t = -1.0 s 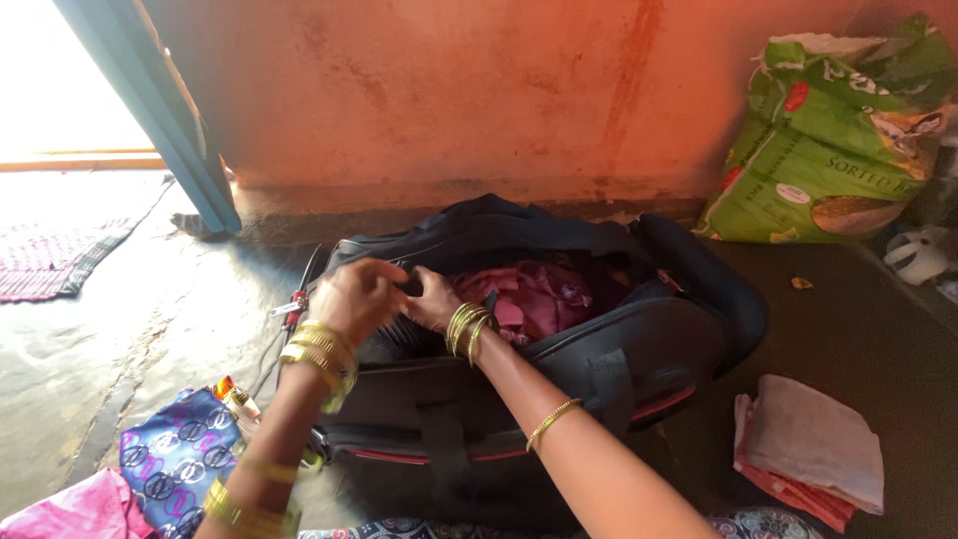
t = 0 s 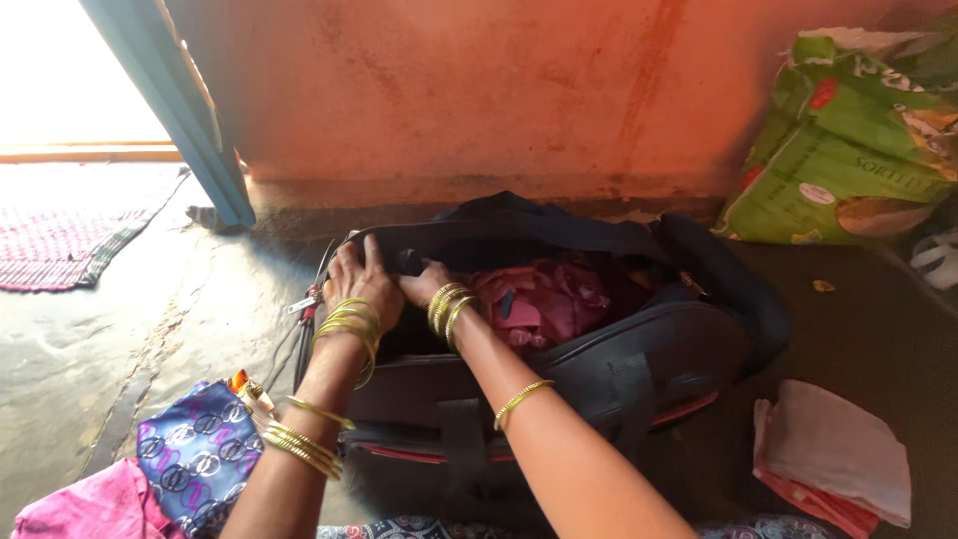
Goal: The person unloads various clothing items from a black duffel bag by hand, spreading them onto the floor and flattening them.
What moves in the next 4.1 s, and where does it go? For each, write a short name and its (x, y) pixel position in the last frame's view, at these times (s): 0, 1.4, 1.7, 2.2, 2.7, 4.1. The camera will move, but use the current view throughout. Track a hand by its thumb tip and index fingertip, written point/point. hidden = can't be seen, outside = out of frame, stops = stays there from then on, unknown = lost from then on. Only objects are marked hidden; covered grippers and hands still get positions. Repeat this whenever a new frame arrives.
black pleated garment: (412, 299) (420, 280) (432, 265) (463, 251) (486, 244) (436, 285)
left hand: (386, 285)/(364, 233) (392, 237)/(363, 252) (375, 230)/(373, 245) (401, 232)/(405, 231) (421, 218)/(457, 227) (399, 211)/(426, 213)
right hand: (385, 269)/(402, 264) (415, 247)/(442, 227) (452, 218)/(464, 210) (515, 185)/(538, 204) (543, 158)/(522, 160) (491, 262)/(524, 193)

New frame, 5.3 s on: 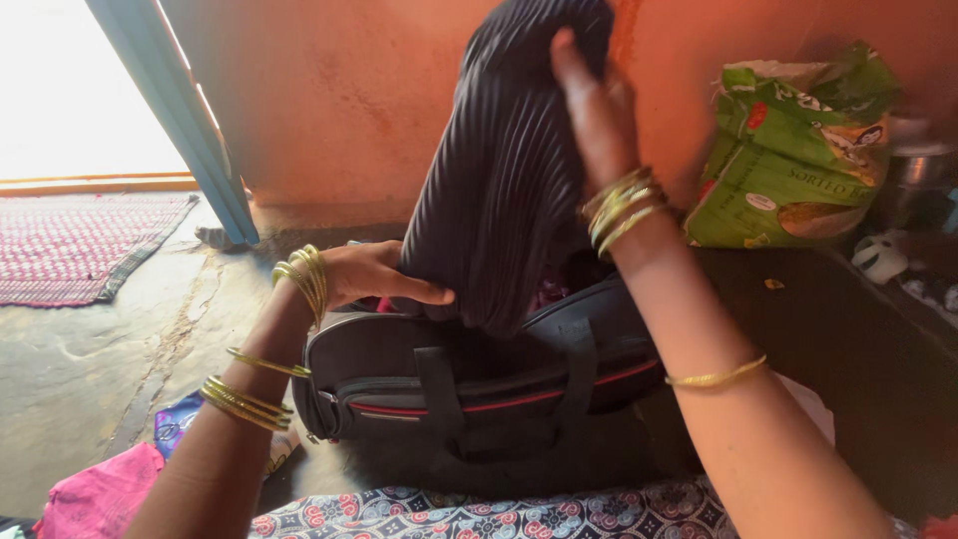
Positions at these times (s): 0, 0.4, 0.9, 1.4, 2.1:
black pleated garment: (501, 177) (415, 246) (413, 250) (457, 234) (456, 252)
left hand: (444, 297)/(454, 285) (378, 171)/(405, 178) (371, 181)/(391, 184) (395, 184)/(398, 178) (405, 208)/(366, 197)
right hand: (563, 44)/(555, 53) (518, 177)/(522, 181) (475, 238)/(461, 169) (474, 205)/(469, 170) (490, 232)/(475, 185)

